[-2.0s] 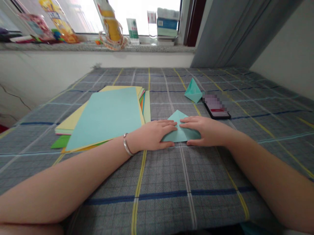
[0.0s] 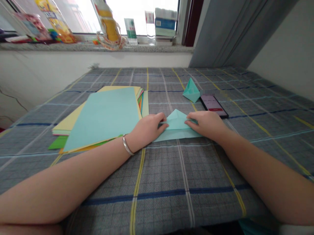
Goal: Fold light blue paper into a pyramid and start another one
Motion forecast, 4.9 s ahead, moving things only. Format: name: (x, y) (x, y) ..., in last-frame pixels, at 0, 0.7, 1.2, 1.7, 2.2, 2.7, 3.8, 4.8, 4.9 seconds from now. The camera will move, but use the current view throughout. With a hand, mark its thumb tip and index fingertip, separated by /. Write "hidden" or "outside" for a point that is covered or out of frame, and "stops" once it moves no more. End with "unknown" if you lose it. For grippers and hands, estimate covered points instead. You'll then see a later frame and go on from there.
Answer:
folded light blue paper: (177, 127) (177, 127) (180, 127) (182, 127) (183, 127) (184, 127) (180, 127) (183, 127) (183, 127)
left hand: (167, 125)/(163, 123) (165, 124)/(167, 119) (175, 139)/(183, 127) (182, 132)/(181, 117) (182, 129)/(184, 117) unknown
right hand: (186, 122)/(188, 121) (183, 121)/(185, 120) (187, 121)/(189, 120) (197, 122)/(198, 119) (201, 125)/(207, 125) (210, 126)/(214, 129) (181, 128)/(180, 117) (198, 129)/(208, 125) (200, 129)/(210, 127)

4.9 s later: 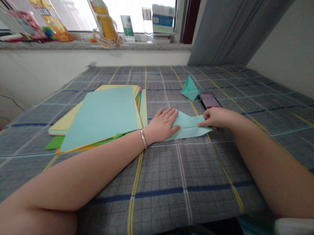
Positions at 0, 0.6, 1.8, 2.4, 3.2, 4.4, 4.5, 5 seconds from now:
folded light blue paper: (182, 125) (181, 125) (176, 125) (177, 125) (177, 126) (177, 124) (177, 124) (180, 115)
right hand: (199, 127)/(208, 125) (208, 126)/(212, 127) (181, 128)/(190, 124) (196, 127)/(204, 125) (208, 125)/(210, 128) (193, 113)/(196, 118) (192, 112)/(192, 114) (194, 108)/(195, 111)

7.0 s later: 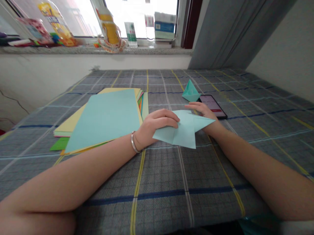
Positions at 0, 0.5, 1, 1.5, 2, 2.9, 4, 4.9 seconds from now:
folded light blue paper: (183, 128) (189, 116) (185, 107) (183, 115) (180, 124) (179, 128) (178, 127) (179, 122)
left hand: (176, 128)/(178, 129) (173, 120)/(174, 115) (169, 114)/(170, 109) (163, 111)/(163, 100) (165, 119)/(167, 106) (164, 122)/(166, 115) (177, 146)/(182, 131) (174, 131)/(173, 132)
right hand: (188, 118)/(186, 109) (199, 111)/(198, 108) (199, 109)/(198, 108) (196, 108)/(194, 106) (193, 115)/(192, 110) (195, 120)/(194, 115) (188, 143)/(180, 131) (188, 128)/(193, 131)

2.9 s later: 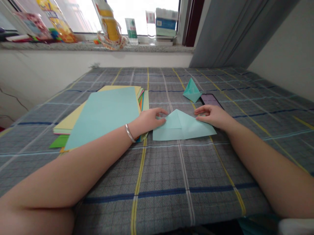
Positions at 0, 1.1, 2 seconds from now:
left hand: (164, 120)/(167, 114) (177, 145)/(182, 130) (175, 129)/(173, 130)
right hand: (196, 119)/(194, 114) (189, 141)/(181, 130) (189, 127)/(194, 129)

